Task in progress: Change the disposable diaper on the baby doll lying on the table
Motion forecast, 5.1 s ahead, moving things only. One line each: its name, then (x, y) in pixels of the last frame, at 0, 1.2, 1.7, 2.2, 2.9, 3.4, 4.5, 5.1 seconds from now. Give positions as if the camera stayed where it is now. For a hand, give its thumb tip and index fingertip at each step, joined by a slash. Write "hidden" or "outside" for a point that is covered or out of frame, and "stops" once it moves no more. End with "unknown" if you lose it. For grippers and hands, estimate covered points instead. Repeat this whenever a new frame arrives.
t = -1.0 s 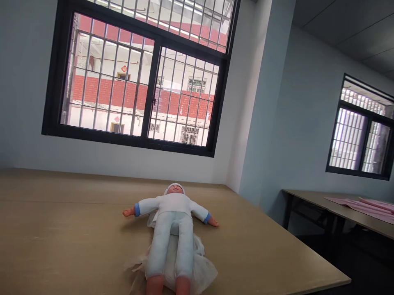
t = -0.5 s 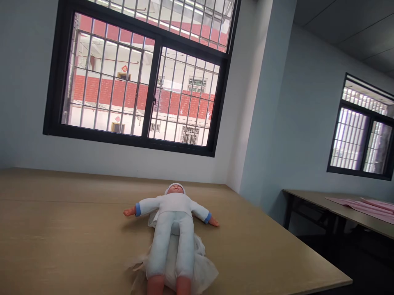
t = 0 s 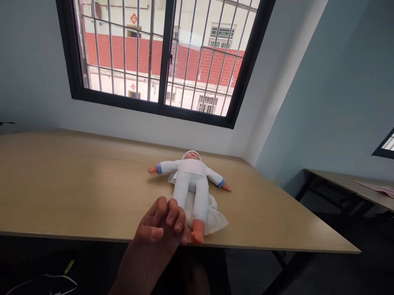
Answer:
left hand: (165, 232)/(157, 231) (170, 267)/(156, 256) (181, 262)/(162, 255) (176, 270)/(157, 263) (174, 275)/(154, 263) (178, 271)/(157, 265) (179, 271)/(156, 264) (171, 270)/(156, 254)
right hand: (180, 272)/(179, 266) (187, 266)/(178, 267) stops

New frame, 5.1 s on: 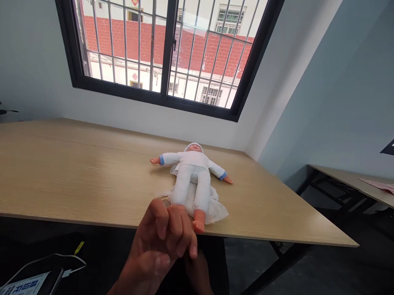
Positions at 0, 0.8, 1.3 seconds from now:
left hand: (174, 259)/(159, 243) (161, 250)/(152, 250) (163, 248)/(158, 251)

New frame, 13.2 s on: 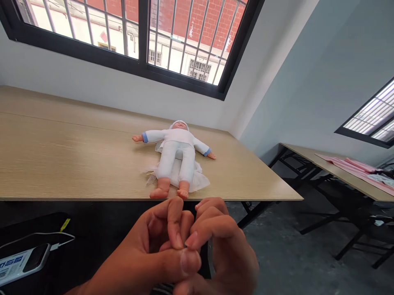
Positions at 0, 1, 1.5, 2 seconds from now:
left hand: (205, 262)/(167, 250) (200, 251)/(168, 251) (204, 256)/(165, 256) (204, 262)/(161, 262)

